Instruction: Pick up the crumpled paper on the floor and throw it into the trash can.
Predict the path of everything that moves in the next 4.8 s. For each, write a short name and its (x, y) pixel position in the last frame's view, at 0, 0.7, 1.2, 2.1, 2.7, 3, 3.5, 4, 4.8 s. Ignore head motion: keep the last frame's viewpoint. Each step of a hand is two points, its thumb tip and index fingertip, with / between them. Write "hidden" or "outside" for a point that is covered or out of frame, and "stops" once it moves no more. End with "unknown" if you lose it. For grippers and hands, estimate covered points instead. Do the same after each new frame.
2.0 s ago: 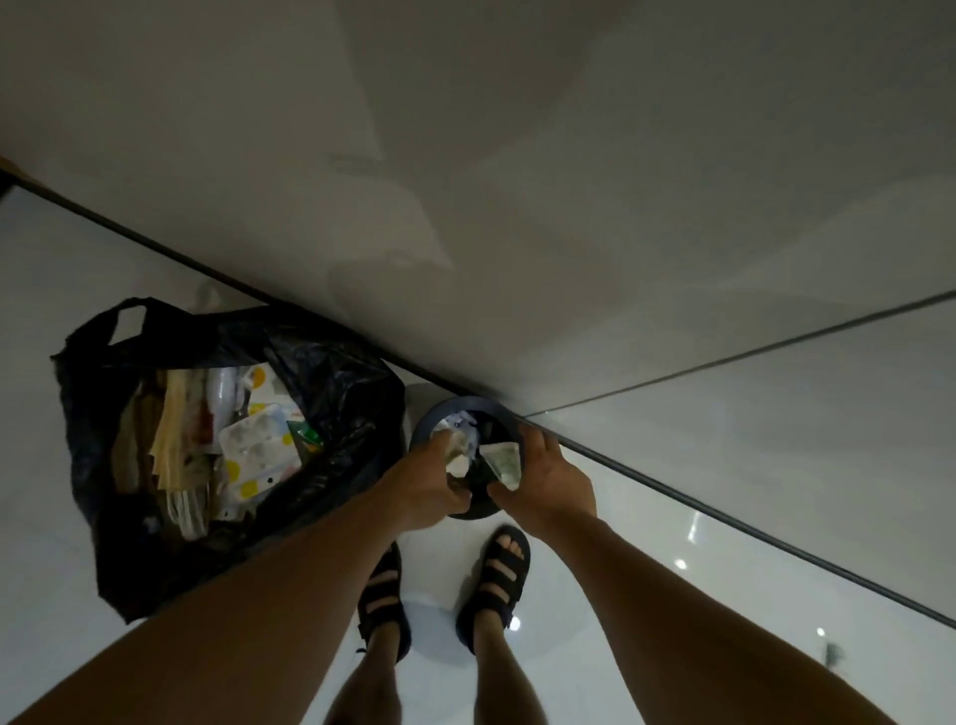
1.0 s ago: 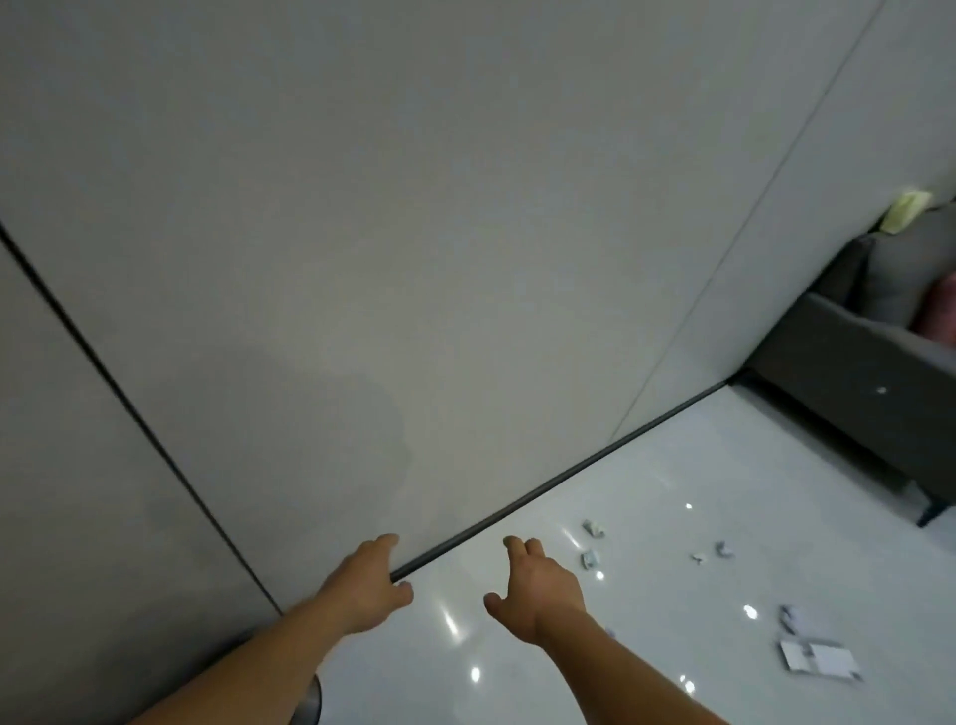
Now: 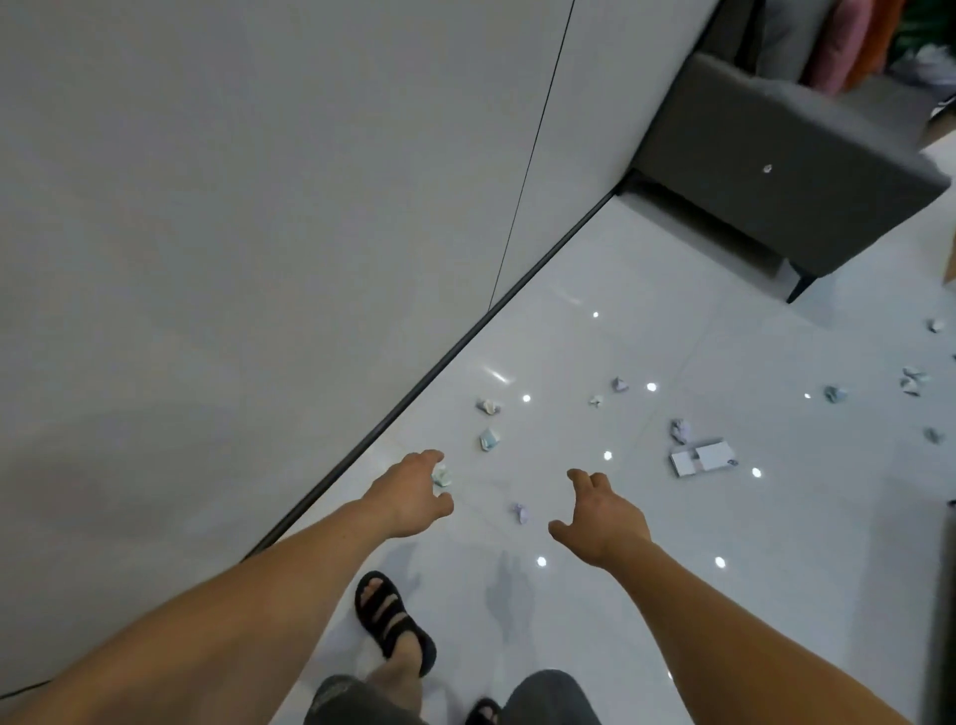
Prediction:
small crumpled lilac paper: (520, 513) (520, 513) (504, 500) (394, 495) (353, 499) (273, 578) outside outside hidden
crushed blue and white paper cup: (441, 478) (441, 478) (441, 478) (433, 482) (401, 476) (343, 526) outside outside hidden
left hand: (451, 495)/(438, 450) (497, 500)/(490, 481) (494, 497)/(483, 487) (398, 499)/(396, 498) (359, 503)/(354, 502) (282, 576)/(268, 567) outside outside (181, 694)/(158, 659)
right hand: (551, 513)/(573, 470) (520, 512)/(527, 493) (500, 507)/(501, 492) (436, 487)/(430, 474) (396, 488)/(393, 463) (338, 540)/(328, 509) outside outside (242, 669)/(251, 608)

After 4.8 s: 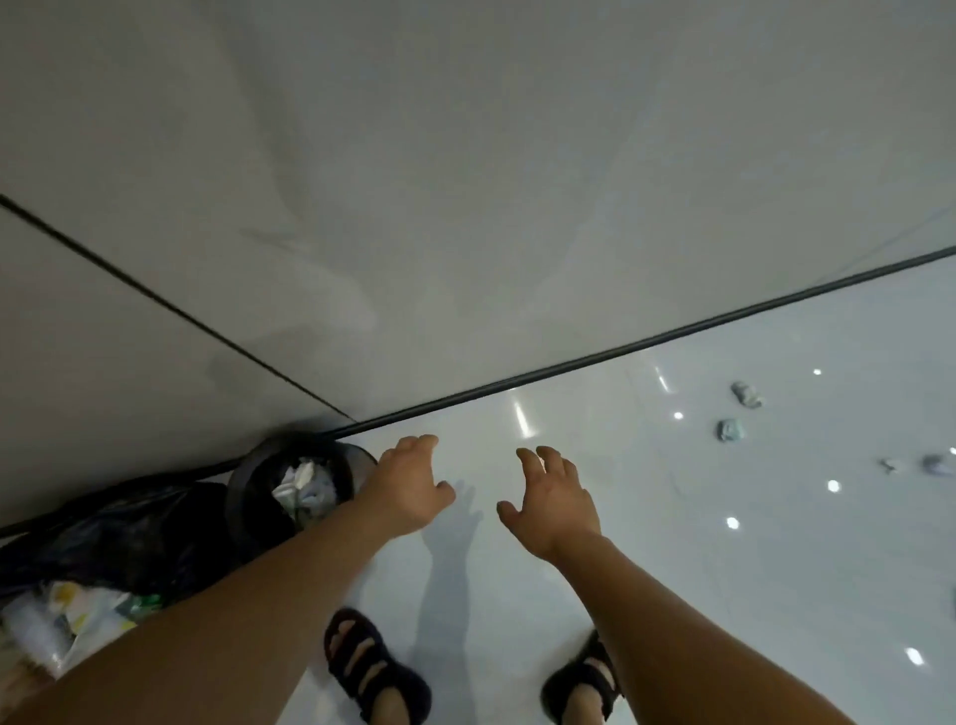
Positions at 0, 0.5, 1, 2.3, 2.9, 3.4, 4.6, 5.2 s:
crushed blue and white paper cup: (729, 431) (729, 431) (729, 431) (745, 406) (705, 376) (922, 265) outside outside
crushed blue and white paper cup: (747, 395) (747, 395) (747, 395) (774, 381) (740, 394) outside (553, 662) (94, 645)
left hand: (448, 480)/(429, 433) (847, 497)/(817, 440) (865, 409)/(834, 373) (779, 384)/(776, 384) (717, 369)/(716, 368) outside outside outside
right hand: (501, 496)/(523, 442) (874, 534)/(901, 492) (914, 449)/(937, 428) (764, 397)/(781, 370) (755, 395)/(751, 382) outside outside/(541, 719) outside

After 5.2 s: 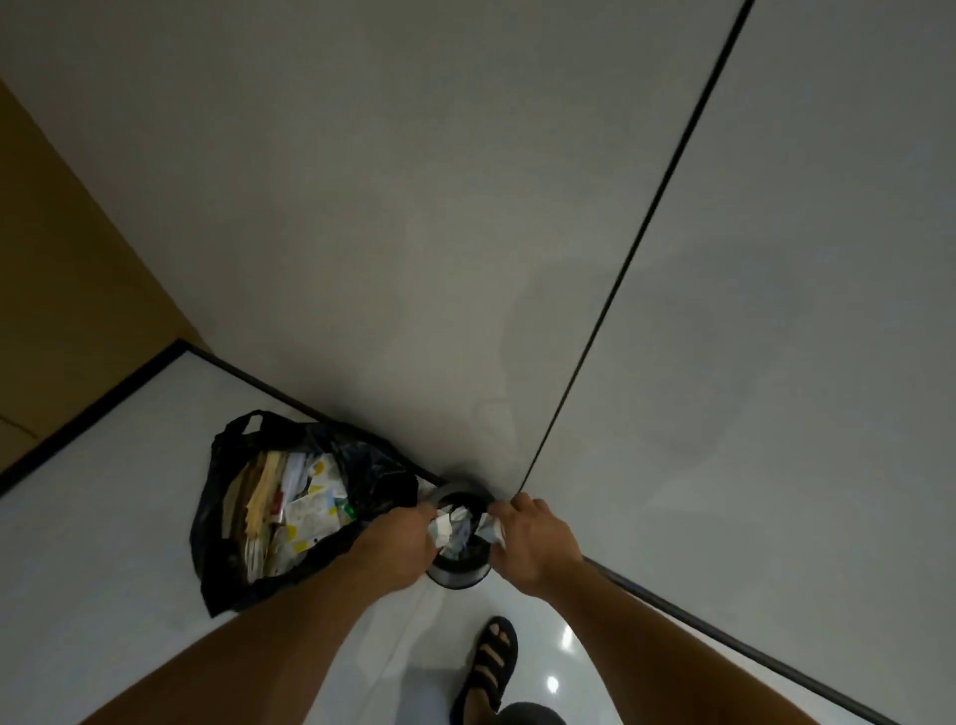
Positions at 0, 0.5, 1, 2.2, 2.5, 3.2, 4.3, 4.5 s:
crushed blue and white paper cup: (441, 528) (447, 496) hidden hidden hidden hidden hidden hidden
crushed blue and white paper cup: (490, 528) (466, 496) hidden hidden hidden hidden hidden hidden
left hand: (429, 528)/(432, 512) (444, 499)/(442, 495) (438, 520)/(443, 502) outside outside outside outside outside
right hand: (489, 541)/(489, 501) (462, 500)/(472, 485) (463, 529)/(485, 510) outside outside outside outside outside

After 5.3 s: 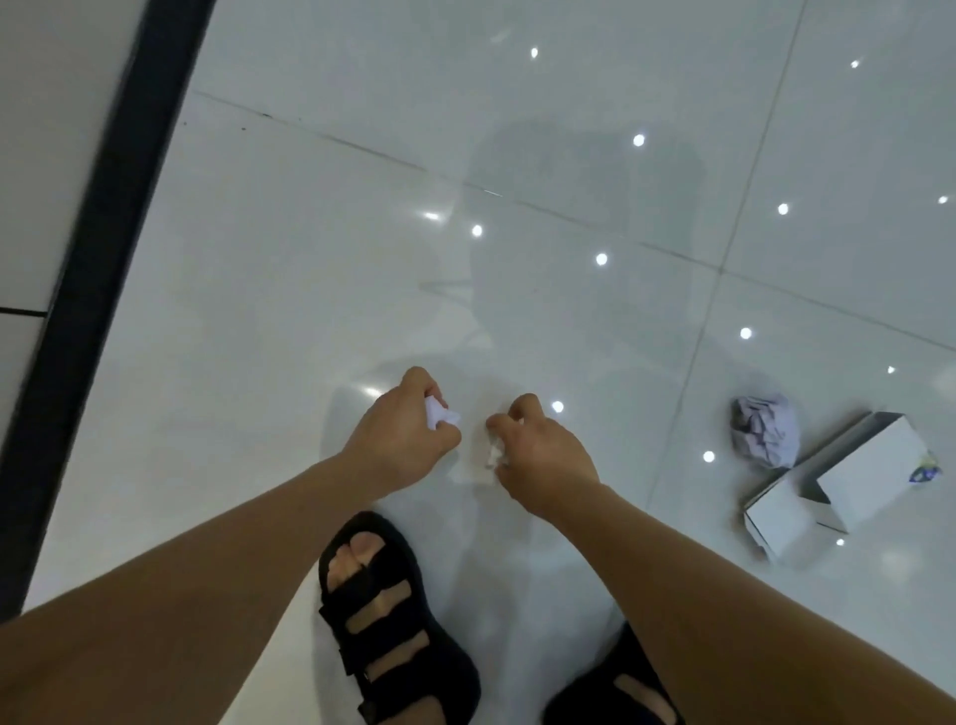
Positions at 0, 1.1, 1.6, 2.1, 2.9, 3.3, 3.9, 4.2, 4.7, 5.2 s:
small crumpled white tissue: (494, 453) (660, 387) (865, 308) hidden hidden hidden hidden hidden hidden hidden
large crumpled lilac paper ball: (765, 429) (744, 419) outside hidden hidden hidden hidden hidden hidden hidden
left hand: (453, 420)/(435, 407) (659, 392)/(651, 388) (856, 310)/(812, 297) unknown
right hand: (502, 455)/(493, 417) (739, 446)/(742, 393) outside unknown

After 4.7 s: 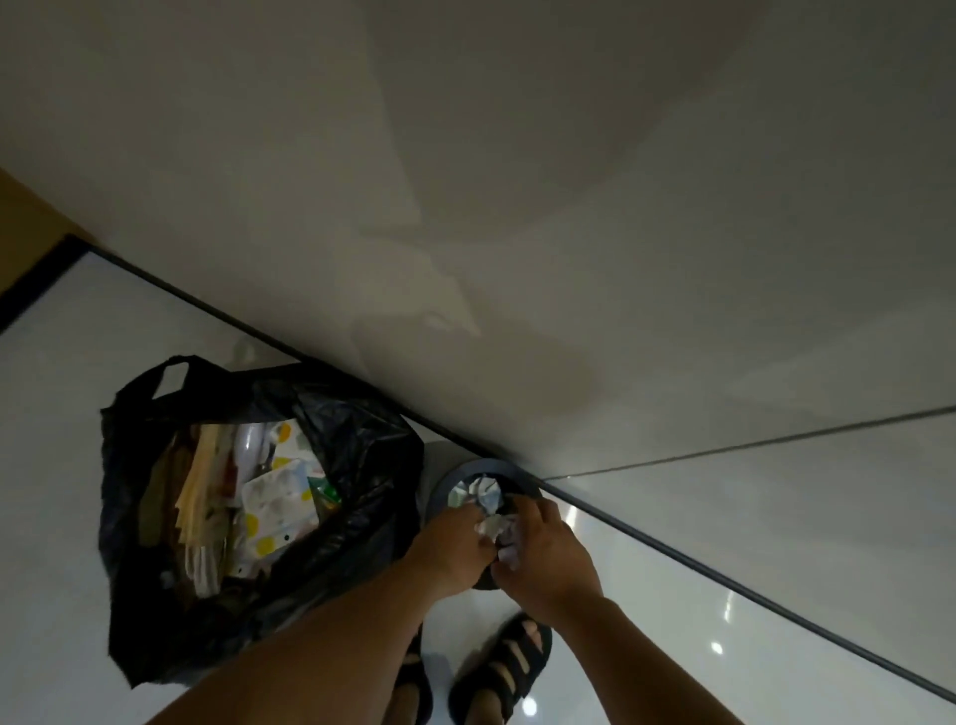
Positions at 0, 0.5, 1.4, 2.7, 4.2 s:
large crumpled lilac paper ball: (509, 540) (485, 496) hidden hidden hidden
left hand: (489, 533)/(487, 532) (457, 522)/(452, 500) outside unknown
right hand: (497, 554)/(512, 495) (490, 562)/(516, 507) outside unknown

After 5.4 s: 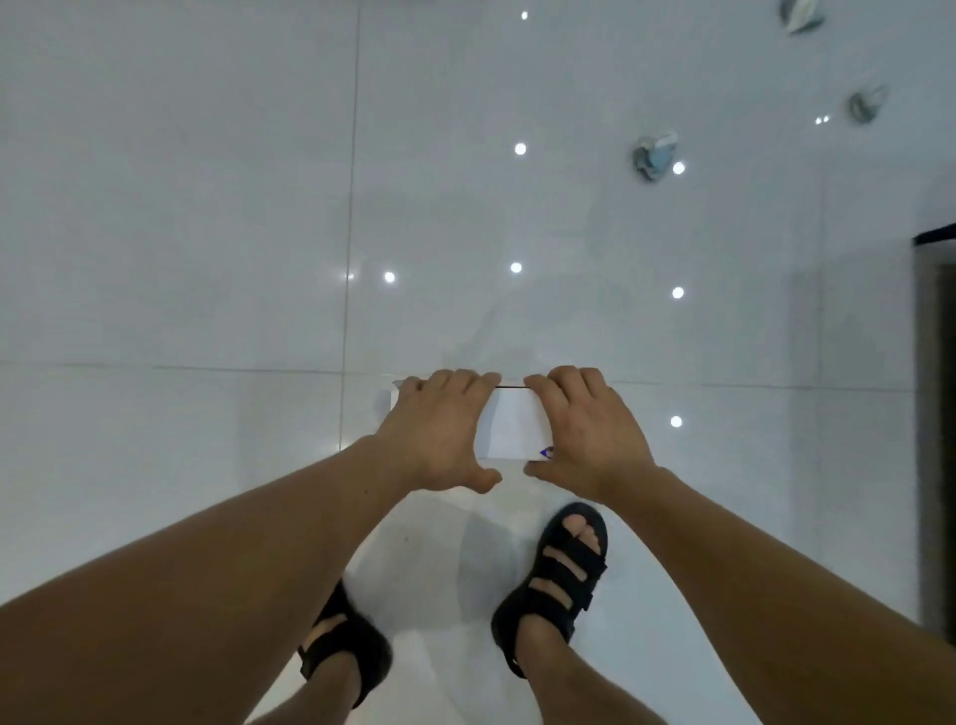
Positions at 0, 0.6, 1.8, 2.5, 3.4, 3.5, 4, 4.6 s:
flattened white cardboard box: (493, 423) (626, 191) (556, 61) hidden hidden hidden hidden hidden
crushed blue and white paper cup: (654, 155) (654, 155) (668, 78) hidden hidden hidden hidden hidden
left hand: (500, 472)/(493, 371) (679, 231)/(612, 141) (581, 71)/(542, 26) unknown
right hand: (530, 472)/(529, 386) (827, 209)/(894, 80) (672, 84)/(669, 57) unknown

